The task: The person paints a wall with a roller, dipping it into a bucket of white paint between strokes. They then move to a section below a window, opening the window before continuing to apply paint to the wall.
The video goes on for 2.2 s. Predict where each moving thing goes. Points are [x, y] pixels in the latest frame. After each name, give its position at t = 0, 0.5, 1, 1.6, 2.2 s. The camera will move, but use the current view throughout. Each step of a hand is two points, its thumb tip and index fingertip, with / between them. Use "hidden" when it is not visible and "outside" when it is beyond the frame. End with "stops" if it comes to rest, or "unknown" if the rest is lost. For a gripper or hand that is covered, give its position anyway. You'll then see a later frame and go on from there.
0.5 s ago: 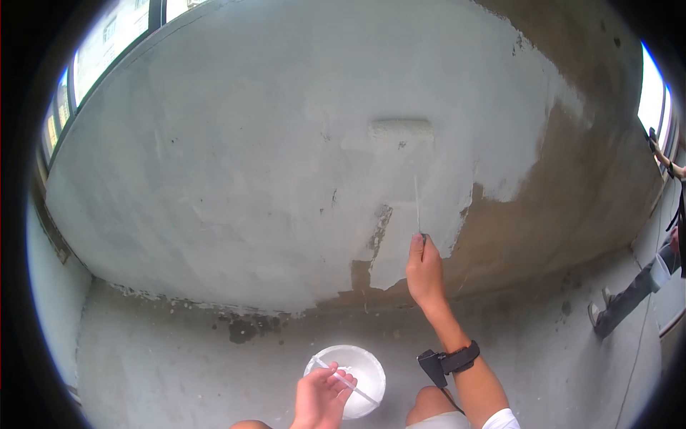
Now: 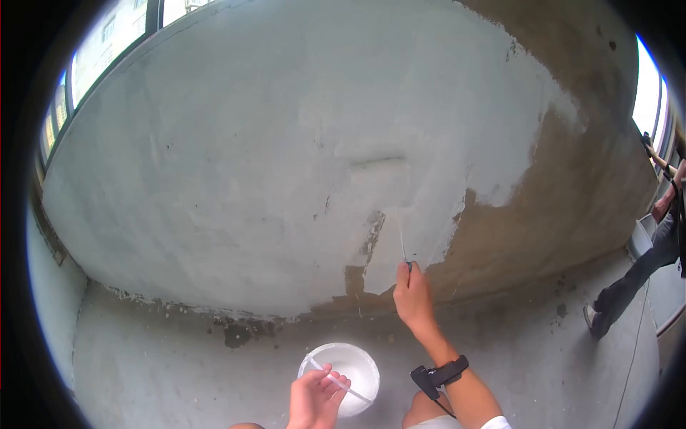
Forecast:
paint roller: [399, 210] [394, 269] [421, 234] [380, 276] [399, 269]
white paint bucket: [341, 378] [343, 385] [329, 384] [336, 379] [339, 386]
right hand: [404, 265]/[403, 275] [398, 314]/[396, 320] [424, 289]/[418, 310] [381, 319]/[379, 326] [402, 314]/[400, 324]

